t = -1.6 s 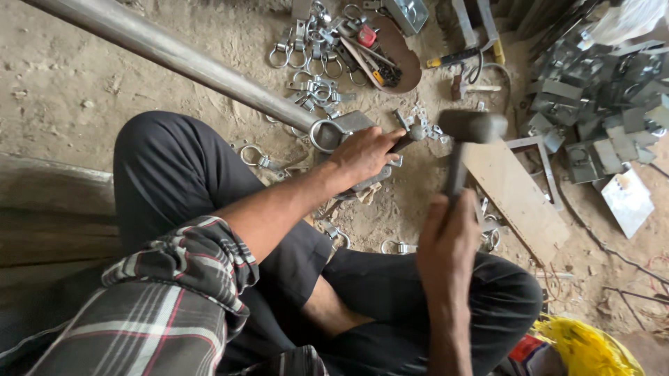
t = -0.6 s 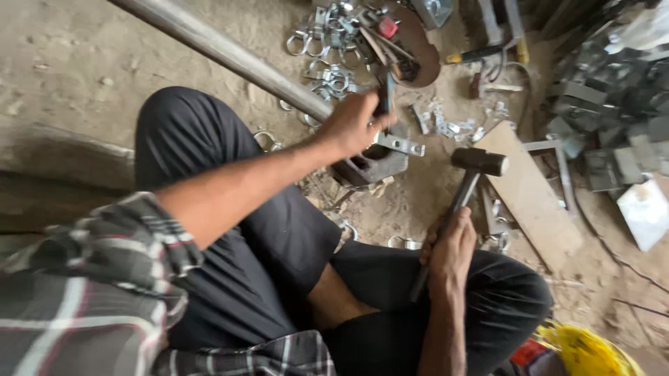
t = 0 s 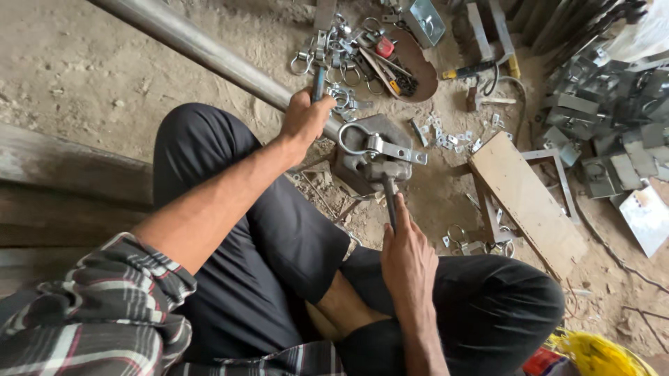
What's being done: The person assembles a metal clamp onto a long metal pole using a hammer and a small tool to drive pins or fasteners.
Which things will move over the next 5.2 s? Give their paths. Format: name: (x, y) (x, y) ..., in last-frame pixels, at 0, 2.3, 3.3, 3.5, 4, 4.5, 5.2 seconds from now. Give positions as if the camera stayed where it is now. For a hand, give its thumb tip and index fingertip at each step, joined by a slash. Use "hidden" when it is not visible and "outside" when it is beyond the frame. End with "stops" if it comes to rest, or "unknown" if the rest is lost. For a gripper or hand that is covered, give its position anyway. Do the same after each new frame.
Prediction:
steel-handled hammer: (392, 201) (379, 211) stops
dark metal punch: (318, 86) (473, 226) hidden hidden hidden hidden (399, 199)
left hand: (334, 100)/(327, 107) (474, 252)/(486, 246) (413, 134)/(399, 110) (433, 169)/(434, 123) (418, 178)/(408, 133) (397, 192)/(401, 148) (395, 188)/(399, 150)
right hand: (389, 228)/(406, 194) (499, 216)/(471, 212) (446, 141)/(430, 125) (447, 169)/(420, 116) (435, 159)/(409, 130) (403, 168)/(399, 167) (396, 174)/(393, 172)

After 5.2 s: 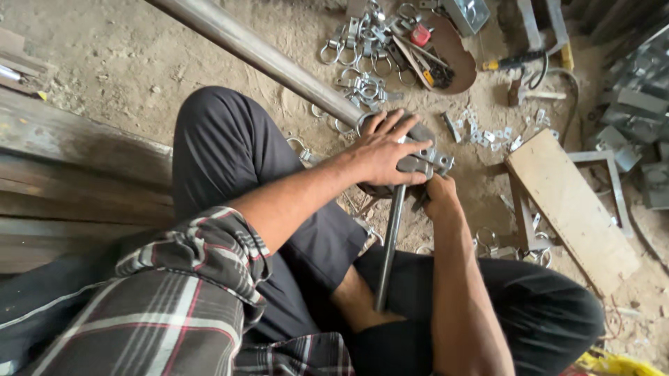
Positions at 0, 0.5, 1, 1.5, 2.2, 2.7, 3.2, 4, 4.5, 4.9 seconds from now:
dark metal punch: (423, 195) (418, 200) (416, 196) (504, 218) (484, 218) (463, 198) (510, 151) (467, 139) (459, 140) (454, 138)
left hand: (421, 183)/(428, 144) (411, 188)/(423, 148) (421, 179)/(428, 140) (413, 176)/(419, 139) (423, 179)/(427, 142) (418, 181)/(418, 144) (422, 174)/(419, 144) (422, 171)/(415, 149) (442, 166)/(452, 128) (449, 155)/(455, 144)
right hand: (422, 170)/(419, 167) (414, 172)/(408, 173) (416, 166)/(415, 165) (510, 199)/(519, 185) (497, 205)/(504, 201) (473, 177)/(467, 175) (510, 150)/(520, 138) (474, 139)/(482, 128) (465, 141)/(470, 127) (448, 169)/(458, 154)

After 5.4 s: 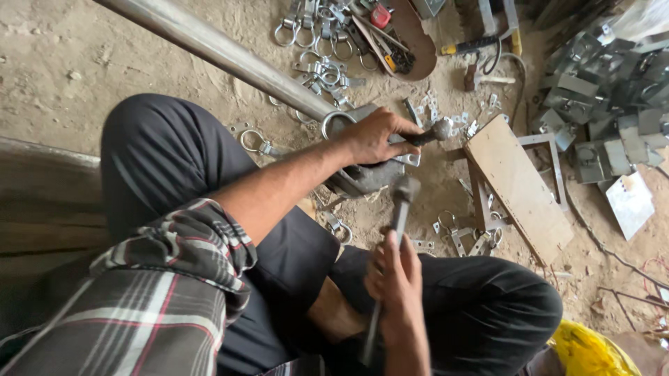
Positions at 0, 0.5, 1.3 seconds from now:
steel-handled hammer: (397, 232) (508, 191) hidden
dark metal punch: (424, 136) (418, 139) (411, 148)
right hand: (388, 236)/(380, 232) (494, 206)/(476, 203) (513, 195)/(507, 185)

